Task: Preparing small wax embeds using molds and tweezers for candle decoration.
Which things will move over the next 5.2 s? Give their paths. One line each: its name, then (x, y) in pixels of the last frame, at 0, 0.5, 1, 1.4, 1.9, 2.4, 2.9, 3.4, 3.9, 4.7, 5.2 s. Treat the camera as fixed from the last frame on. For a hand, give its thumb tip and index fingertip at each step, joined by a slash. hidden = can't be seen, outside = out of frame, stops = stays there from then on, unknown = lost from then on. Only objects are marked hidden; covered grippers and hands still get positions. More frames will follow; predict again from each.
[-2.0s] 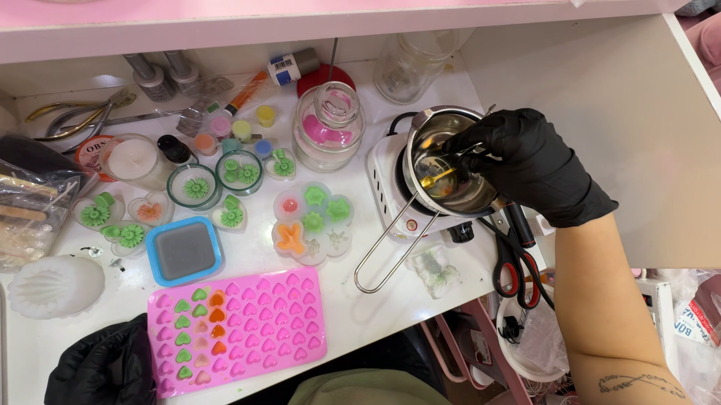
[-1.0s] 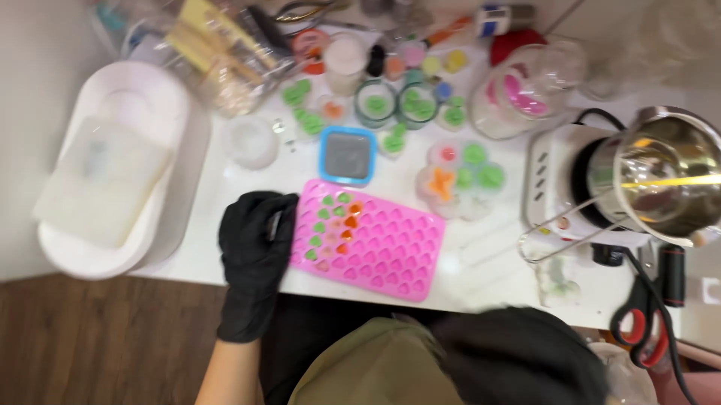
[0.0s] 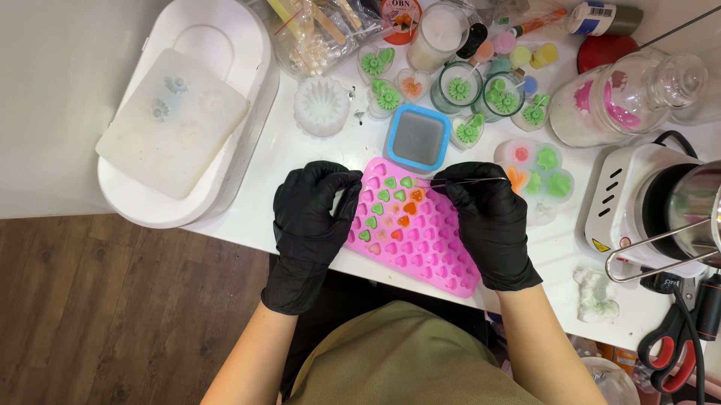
metal tweezers: (464, 181) (462, 181) (462, 185) (463, 187) (463, 189) (461, 190) (462, 189) (462, 185) (466, 184) outside outside
left hand: (356, 190)/(355, 177) (355, 191)/(354, 179) (355, 190)/(354, 179) (356, 189)/(354, 178) (357, 189)/(353, 179) (357, 191)/(354, 178) (355, 189)/(352, 179) (357, 190)/(354, 178) (356, 189)/(353, 180) (350, 196)/(351, 185) (342, 197)/(344, 188)
right hand: (449, 190)/(454, 180) (448, 191)/(452, 181) (445, 190)/(451, 181) (447, 188)/(452, 180) (448, 193)/(453, 183) (447, 193)/(450, 187) (447, 192)/(452, 183) (443, 189)/(449, 180) (451, 188)/(462, 176) outside outside

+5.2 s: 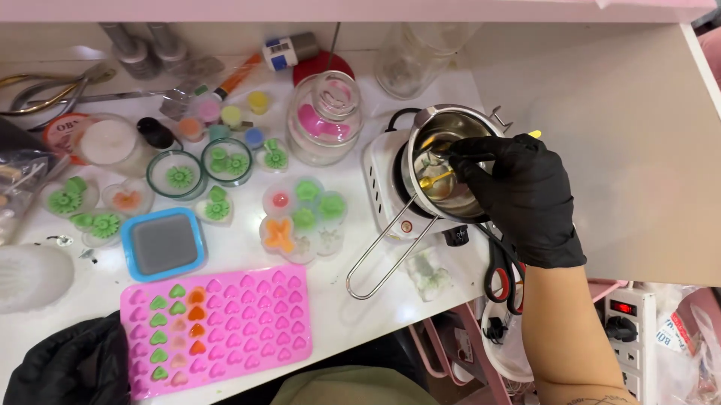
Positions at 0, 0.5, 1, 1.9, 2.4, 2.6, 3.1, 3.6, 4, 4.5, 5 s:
metal tweezers: (473, 156) (505, 172) (292, 336) (235, 293) (209, 296) (206, 296) (203, 297) (212, 295) (204, 292) (208, 287) (212, 274)
left hand: (164, 305)/(159, 296) (160, 297)/(152, 288) (114, 327)/(99, 323) stops
right hand: (464, 166)/(473, 150) (459, 202)/(462, 174) (280, 357)/(269, 339) (226, 305)/(219, 285) (202, 300)/(192, 289) (199, 300)/(191, 291) (199, 300)/(187, 295) (207, 297)/(192, 293) (199, 296)/(185, 288) (202, 289)/(189, 282) (204, 279)/(204, 270)

